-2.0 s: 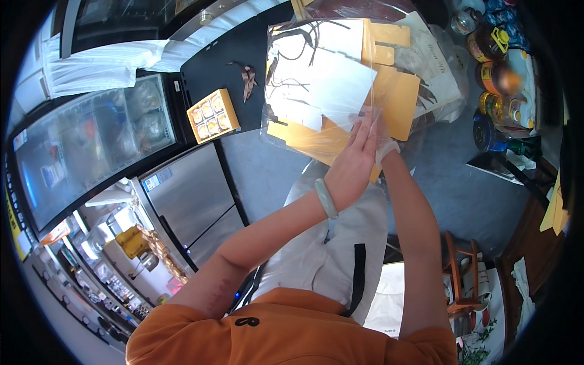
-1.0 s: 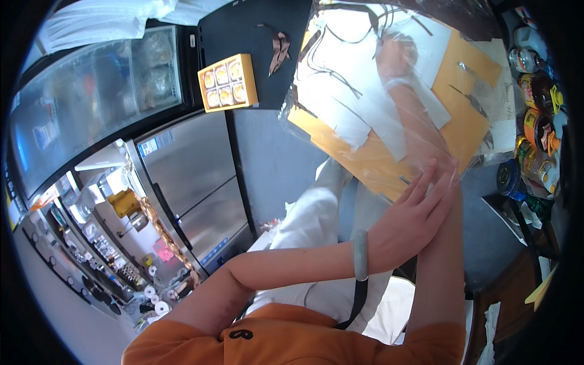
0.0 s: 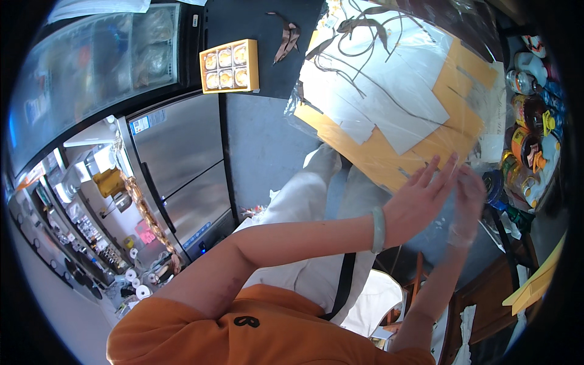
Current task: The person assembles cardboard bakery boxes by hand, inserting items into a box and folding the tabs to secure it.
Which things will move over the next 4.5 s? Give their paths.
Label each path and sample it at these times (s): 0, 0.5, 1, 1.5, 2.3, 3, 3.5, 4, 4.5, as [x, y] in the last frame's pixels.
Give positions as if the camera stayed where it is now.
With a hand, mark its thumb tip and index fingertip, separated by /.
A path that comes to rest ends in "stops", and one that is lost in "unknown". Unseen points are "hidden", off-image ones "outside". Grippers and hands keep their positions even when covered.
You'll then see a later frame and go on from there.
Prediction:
white rabbit-shaped tag: hidden hidden hidden [372, 97] [514, 301] outside hidden hidden hidden
thin brown cord: [401, 108] [393, 73] [393, 73] [393, 73] hidden hidden hidden hidden hidden
clear plastic bag of flat box parts: [394, 100] [389, 96] [379, 93] [393, 97] [393, 94] [382, 85] stops
left hand: [431, 201]/[452, 168] [435, 216]/[452, 183] [437, 209]/[454, 179] [434, 197]/[452, 167] [437, 178]/[456, 143] outside unknown
right hand: [464, 182]/[462, 175] [332, 80]/[333, 73] [350, 85]/[352, 78] [376, 100]/[380, 97] [505, 307]/[508, 302] outside unknown

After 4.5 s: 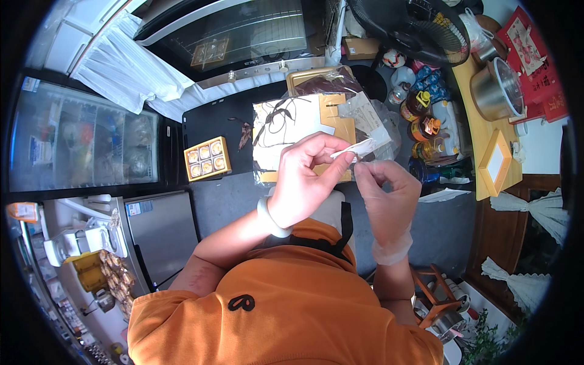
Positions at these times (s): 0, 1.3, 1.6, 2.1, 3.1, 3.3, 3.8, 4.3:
white rabbit-shaped tag: [354, 149] [365, 193] [357, 192] [351, 195] [349, 199] [332, 197] [330, 189] [338, 195]
thin brown cord: [356, 162] [360, 182] [370, 185] [333, 221] [307, 230] [310, 226] [327, 221] [332, 223]
left hand: [349, 158]/[347, 149] [345, 189]/[354, 186] [348, 198]/[353, 192] [346, 200]/[352, 187] [337, 202]/[344, 187] [317, 199]/[334, 185] [313, 200]/[330, 174] [324, 199]/[340, 171]
right hand: [360, 170]/[363, 173] [366, 179]/[358, 180] [386, 145]/[376, 152] [361, 175]/[359, 168] [349, 199]/[351, 192] [342, 197]/[344, 194] [344, 194]/[349, 193] [346, 189]/[349, 184]

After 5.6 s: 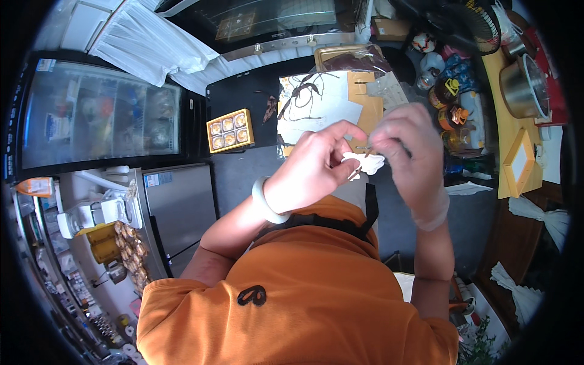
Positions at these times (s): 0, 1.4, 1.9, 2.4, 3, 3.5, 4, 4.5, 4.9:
white rabbit-shaped tag: [365, 163] [375, 92] [351, 74] [322, 102] [304, 115] [248, 99] [214, 74] [223, 88] [231, 100]
thin brown cord: [363, 161] [409, 12] outside [410, 1] [317, 134] [257, 107] [217, 81] [234, 94] [249, 104]
left hand: [357, 165]/[361, 144] [375, 97]/[356, 86] [351, 72]/[333, 62] [327, 112]/[317, 98] [312, 116]/[311, 91] [242, 107]/[247, 104] [214, 79]/[216, 76] [225, 90]/[225, 91] [232, 101]/[231, 102]

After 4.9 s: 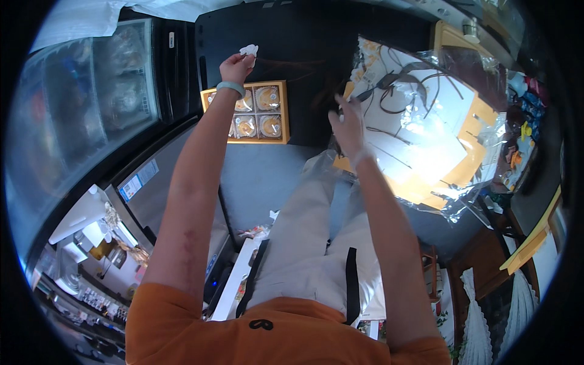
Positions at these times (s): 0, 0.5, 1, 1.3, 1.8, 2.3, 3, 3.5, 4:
white rabbit-shaped tag: [249, 52] [231, 68] [387, 216] [508, 299] hidden hidden hidden hidden hidden
thin brown cord: [285, 64] [278, 72] [422, 205] [509, 289] hidden hidden hidden hidden hidden
brown satin ribbon: [327, 93] [347, 109] [492, 254] [527, 287] [552, 247] [551, 246] [549, 245] hidden hidden
left hand: [252, 54]/[249, 54] [231, 75]/[230, 72] [393, 222]/[386, 212] [506, 299]/[510, 299] unknown
right hand: [332, 113]/[337, 98] [334, 117]/[351, 99] [477, 269]/[484, 254] [523, 293]/[527, 284] [547, 249]/[551, 246] unknown

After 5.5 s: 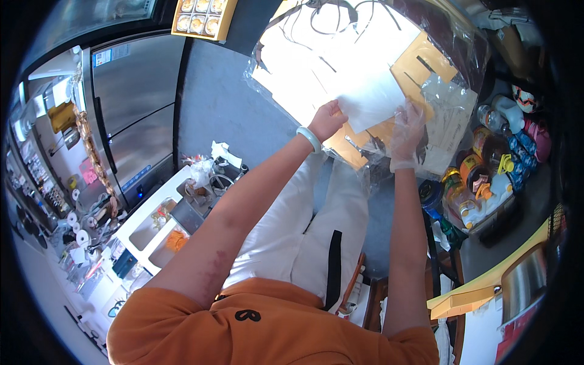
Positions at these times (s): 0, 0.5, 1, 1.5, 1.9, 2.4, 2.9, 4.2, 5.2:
white paper box sleeve with yellow print: [358, 80] [361, 85] [385, 103] [398, 116] [437, 165] [459, 138] [374, 106] [368, 64] [357, 40]
left hand: [348, 115]/[344, 101] [348, 118]/[340, 101] [352, 115]/[341, 85] [357, 113]/[347, 85] [373, 126]/[375, 97] [383, 138]/[391, 108] [347, 99]/[362, 81] [358, 84]/[354, 63] [347, 58]/[362, 48]
right hand: [400, 109]/[406, 102] [398, 106]/[403, 101] [434, 131]/[430, 129] [450, 141]/[447, 138] [474, 230]/[471, 229] [475, 239]/[471, 236] [460, 153]/[459, 130] [387, 87]/[399, 78] [380, 57]/[382, 37]

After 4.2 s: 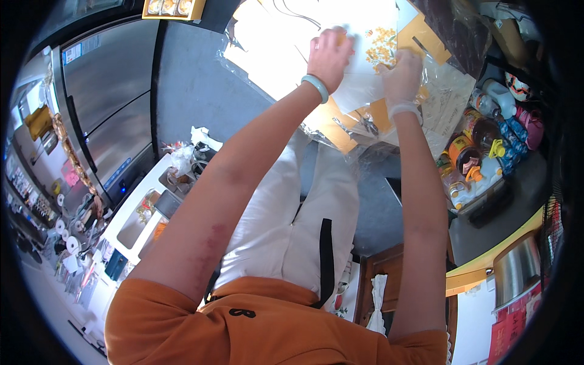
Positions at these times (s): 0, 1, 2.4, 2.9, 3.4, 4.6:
white paper box sleeve with yellow print: [363, 41] [357, 14] [352, 35] [353, 40] [358, 37] [355, 44]
left hand: [349, 63]/[345, 39] [342, 34]/[360, 23] [330, 62]/[337, 59] [331, 43]/[337, 40] [340, 41]/[342, 39] [333, 65]/[340, 44]
right hand: [382, 66]/[395, 57] [382, 35]/[385, 13] [356, 72]/[349, 58] [374, 52]/[363, 35] [377, 46]/[372, 44] [378, 66]/[369, 50]

